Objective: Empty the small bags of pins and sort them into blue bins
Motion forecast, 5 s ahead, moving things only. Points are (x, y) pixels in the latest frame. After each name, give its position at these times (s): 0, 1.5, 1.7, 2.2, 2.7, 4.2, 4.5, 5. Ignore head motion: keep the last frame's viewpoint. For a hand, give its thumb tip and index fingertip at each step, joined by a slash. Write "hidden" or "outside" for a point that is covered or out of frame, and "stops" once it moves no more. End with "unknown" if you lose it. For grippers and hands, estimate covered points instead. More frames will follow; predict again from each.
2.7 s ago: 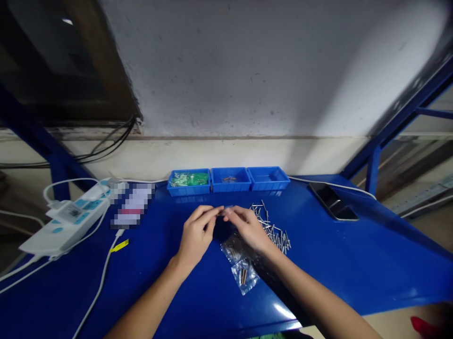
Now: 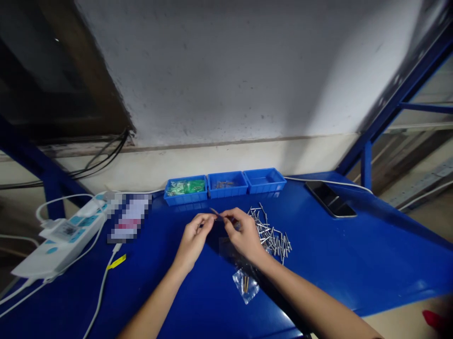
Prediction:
small clear bag of pins: (217, 215) (222, 229) (222, 229) (217, 221) (227, 222) (246, 170) hidden hidden
small clear bag of pins: hidden hidden hidden hidden hidden (241, 228) (222, 229) (223, 227)
left hand: (212, 217)/(217, 219) (217, 230)/(218, 232) (216, 228)/(219, 232) (210, 213)/(221, 223) (221, 230)/(224, 223) (235, 240)/(236, 226) (221, 234)/(219, 227) (215, 228)/(221, 232)
right hand: (226, 220)/(219, 219) (225, 216)/(224, 222) (221, 220)/(220, 224) (229, 223)/(221, 224) (228, 211)/(227, 222) (254, 182)/(251, 177) (228, 222)/(229, 218) (226, 219)/(228, 232)

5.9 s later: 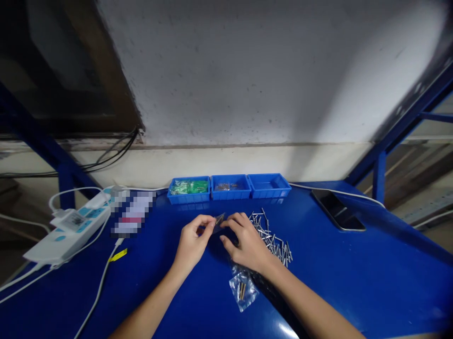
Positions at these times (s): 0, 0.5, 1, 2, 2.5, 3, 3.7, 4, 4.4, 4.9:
small clear bag of pins: (218, 221) (228, 228) (208, 212) (220, 223) (202, 198) (229, 179) hidden hidden hidden hidden
small clear bag of pins: hidden hidden hidden hidden hidden hidden (229, 232) (229, 230) (230, 226) (229, 220)
left hand: (215, 224)/(216, 224) (217, 228)/(220, 229) (207, 219)/(203, 210) (211, 219)/(217, 228) (199, 201)/(198, 202) (231, 192)/(231, 186) (229, 229)/(234, 225) (230, 232)/(235, 226) (223, 220)/(228, 225) (224, 218)/(226, 219)
right hand: (224, 236)/(221, 228) (309, 201)/(327, 204) (236, 215)/(235, 210) (227, 224)/(223, 226) (224, 233)/(217, 228) (229, 229)/(224, 230) (234, 222)/(229, 225) (232, 222)/(230, 225) (231, 223)/(229, 216) (232, 222)/(230, 223)

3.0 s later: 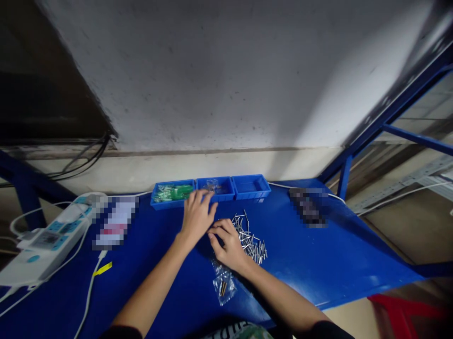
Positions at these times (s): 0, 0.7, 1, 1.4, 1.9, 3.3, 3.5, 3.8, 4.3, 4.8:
small clear bag of pins: hidden (213, 237) (213, 235) (214, 232) (212, 227) (212, 226) (213, 227) (213, 226) (215, 225) (210, 225)
left hand: (214, 201)/(214, 193) (213, 233)/(217, 229) (214, 235)/(218, 229) (207, 226)/(211, 230) (208, 226)/(209, 225) (205, 220)/(208, 227) (205, 222)/(210, 226) (206, 225)/(206, 222) (212, 231)/(216, 231) (207, 227)/(209, 224)
right hand: (212, 237)/(208, 239) (217, 230)/(212, 233) (215, 229)/(213, 231) (214, 230)/(213, 223) (215, 229)/(213, 230) (220, 228)/(216, 228) (221, 229)/(216, 228) (223, 230)/(215, 226) (221, 227)/(216, 227) (219, 232)/(211, 230)

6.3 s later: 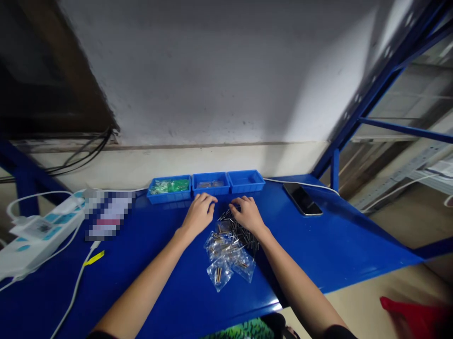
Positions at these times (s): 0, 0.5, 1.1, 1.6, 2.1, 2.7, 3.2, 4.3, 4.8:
small clear bag of pins: hidden hidden (221, 225) (221, 209) (215, 212) (211, 210) (215, 185) hidden hidden
left hand: (210, 203)/(215, 202) (208, 215)/(214, 215) (205, 214)/(210, 214) (203, 202)/(211, 219) (212, 212)/(212, 213) (205, 199)/(207, 202) (217, 199)/(216, 195) (212, 215)/(211, 211) (212, 214)/(212, 213)
right hand: (231, 205)/(231, 203) (224, 212)/(224, 207) (220, 234)/(217, 227) (226, 206)/(222, 206) (220, 207)/(218, 218) (226, 217)/(214, 212) (232, 205)/(226, 203) (218, 220)/(215, 222) (220, 216)/(218, 220)

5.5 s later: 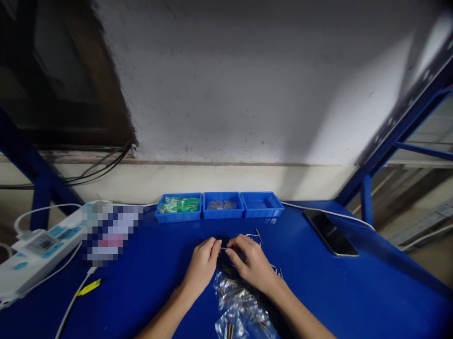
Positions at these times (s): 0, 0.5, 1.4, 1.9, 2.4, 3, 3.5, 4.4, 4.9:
silver metal pin: (224, 249) (289, 224) hidden hidden hidden hidden hidden hidden hidden
silver metal pin: hidden hidden (233, 242) (230, 247) (231, 242) (228, 246) (227, 245) (223, 242) (223, 242)
left hand: (220, 241)/(219, 255) (222, 242)/(226, 241) (225, 244)/(228, 245) (223, 246)/(226, 250) (223, 240)/(224, 246) (222, 239)/(223, 248) (220, 238)/(222, 244) (215, 233)/(216, 243) (217, 235)/(217, 243)
right hand: (230, 250)/(228, 252) (288, 225)/(283, 224) (242, 240)/(238, 232) (239, 244)/(238, 246) (240, 237)/(242, 248) (235, 244)/(240, 257) (234, 246)/(235, 254) (231, 251)/(228, 249) (231, 252)/(228, 250)

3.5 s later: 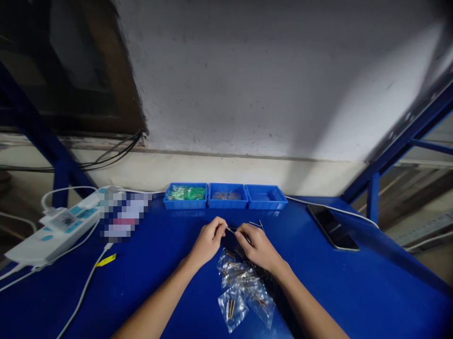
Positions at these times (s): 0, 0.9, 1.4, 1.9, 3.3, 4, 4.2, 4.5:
right hand: (238, 233)/(238, 239) (235, 236)/(232, 235) (235, 237)/(232, 235) (234, 237)/(232, 236) (235, 241)/(227, 234) (235, 240)/(225, 239) (236, 237)/(227, 234) (235, 238)/(229, 233)

